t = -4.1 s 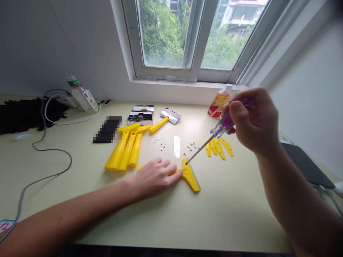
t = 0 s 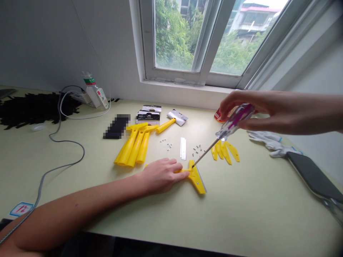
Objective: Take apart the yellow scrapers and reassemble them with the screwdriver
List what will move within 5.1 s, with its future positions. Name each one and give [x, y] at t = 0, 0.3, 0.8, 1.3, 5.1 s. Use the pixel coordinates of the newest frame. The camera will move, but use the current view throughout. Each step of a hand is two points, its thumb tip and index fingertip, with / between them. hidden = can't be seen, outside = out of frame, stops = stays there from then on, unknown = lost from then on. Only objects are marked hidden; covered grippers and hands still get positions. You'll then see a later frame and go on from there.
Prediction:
purple-handled screwdriver: [221, 136] [221, 137] [226, 142] [231, 148] [210, 141]

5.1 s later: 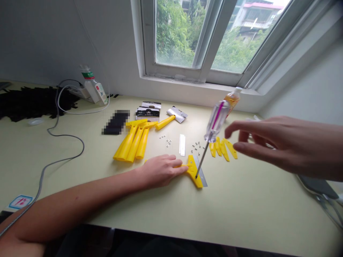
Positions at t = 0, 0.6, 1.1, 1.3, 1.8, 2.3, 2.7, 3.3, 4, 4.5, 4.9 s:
purple-handled screwdriver: [210, 137] [182, 132] [195, 124] [232, 138] [245, 151] [248, 148] stops
yellow scraper: [184, 168] [184, 169] [185, 168] [184, 168] [182, 161] [177, 159] [176, 161] [176, 162] [181, 167] [181, 167] [179, 165]
yellow clamp plate: hidden hidden hidden hidden [198, 179] [197, 178] [229, 146] [231, 148] [234, 149] stops
small metal screw: [191, 163] [191, 163] [191, 163] [191, 163] [191, 163] [191, 163] [191, 163] [191, 163] [191, 163] [192, 159] [201, 144]
left hand: [177, 172]/[187, 169] [176, 173]/[188, 169] [177, 172]/[188, 168] [176, 172]/[187, 168] [171, 166]/[184, 163] [166, 164]/[179, 160] [167, 165]/[179, 161] [168, 167]/[180, 162] [169, 171]/[183, 167] stops
right hand: [230, 152]/[220, 128] [177, 124]/[180, 121] [188, 113]/[188, 113] [220, 124]/[220, 126] [235, 138]/[240, 136] [201, 196]/[187, 165] [223, 156]/[221, 142] [212, 160]/[214, 162] [190, 161]/[189, 156] [188, 160]/[186, 161] [198, 147]/[199, 149]

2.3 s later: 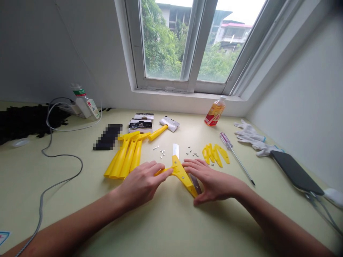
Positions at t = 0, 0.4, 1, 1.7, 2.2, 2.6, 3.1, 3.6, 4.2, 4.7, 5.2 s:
yellow scraper: [170, 171] [170, 173] [170, 174] [175, 179] [175, 179] [173, 177] [169, 168] [168, 169] [168, 169] [168, 170] [143, 143]
yellow clamp plate: [191, 188] [220, 153] [221, 154] stops
small metal screw: [176, 165] [176, 165] [176, 165] [176, 165] [181, 171] [191, 154] hidden hidden hidden hidden hidden
small metal screw: [183, 176] [183, 176] [183, 176] [183, 176] [183, 176] [183, 176] [183, 176] [180, 171] [180, 171] [178, 173] [191, 153]
left hand: [159, 177]/[172, 171] [160, 178]/[172, 173] [162, 180]/[174, 174] [163, 184]/[177, 178] [164, 185]/[177, 179] [162, 183]/[176, 177] [161, 176]/[172, 167] [160, 177]/[171, 168] [160, 178]/[170, 168] [159, 179]/[170, 170] [143, 157]/[150, 143]
right hand: [196, 208]/[181, 176] [215, 162]/[212, 149] [205, 168]/[207, 169] [183, 172]/[182, 166] [181, 170]/[180, 171] [191, 156]/[192, 158] [184, 168]/[184, 167] [181, 177]/[180, 173] [182, 173]/[181, 174] [184, 177]/[180, 180] [195, 155]/[193, 156]

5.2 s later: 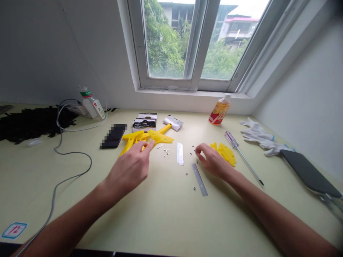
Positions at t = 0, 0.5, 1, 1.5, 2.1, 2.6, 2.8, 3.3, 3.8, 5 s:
yellow scraper: [147, 142] [131, 142] [133, 143] [133, 144] [134, 145] [135, 143] [135, 142] [130, 143] stops
metal scraper blade: [200, 180] [200, 180] [200, 180] [200, 180] [194, 211] [195, 197] [183, 149] [176, 154] stops
small metal nut: [187, 173] [187, 173] [187, 175] [166, 156] hidden hidden hidden hidden hidden hidden
left hand: [148, 155]/[154, 142] [134, 145]/[135, 138] [137, 147]/[137, 143] [138, 149]/[136, 147] [140, 148]/[139, 144] [139, 148]/[139, 142] [139, 147]/[138, 142] [168, 138]/[165, 137] [166, 134]/[166, 130] [135, 142]/[139, 127]
right hand: [199, 154]/[198, 155] [197, 190]/[193, 182] [189, 180]/[188, 184] [168, 160]/[170, 164] [217, 252]/[198, 226] [210, 207]/[196, 198] [190, 161]/[180, 156] [209, 144]/[208, 140] [227, 139]/[229, 135] [230, 140]/[227, 135]

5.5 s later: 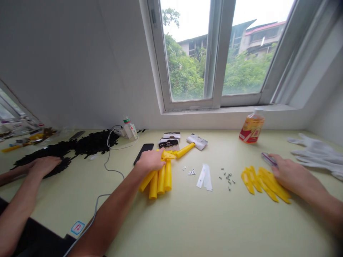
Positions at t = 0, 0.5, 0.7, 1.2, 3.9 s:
purple-handled screwdriver: [285, 173] [285, 173] [285, 173] [319, 181] hidden
yellow scraper: [186, 150] [186, 150] [186, 150] hidden [259, 135]
white packaging card: [197, 141] [197, 141] [197, 141] [199, 142] [171, 134]
left hand: [165, 162]/[164, 151] [165, 160]/[161, 149] [167, 158]/[162, 148] [196, 149]/[192, 145] [167, 130]/[167, 128]
right hand: [275, 164]/[269, 157] [276, 164]/[269, 156] [276, 164]/[269, 156] [280, 157]/[273, 146] [299, 114]/[321, 100]

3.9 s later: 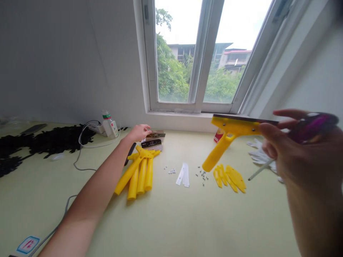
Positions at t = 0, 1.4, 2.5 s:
purple-handled screwdriver: [287, 148] [225, 167] [208, 170]
yellow scraper: [227, 138] [189, 207] [188, 212]
left hand: [151, 130]/[151, 128] [172, 215]/[192, 203] [180, 216]/[189, 208]
right hand: [253, 123]/[266, 115] [244, 131]/[239, 147] [219, 139]/[217, 153]

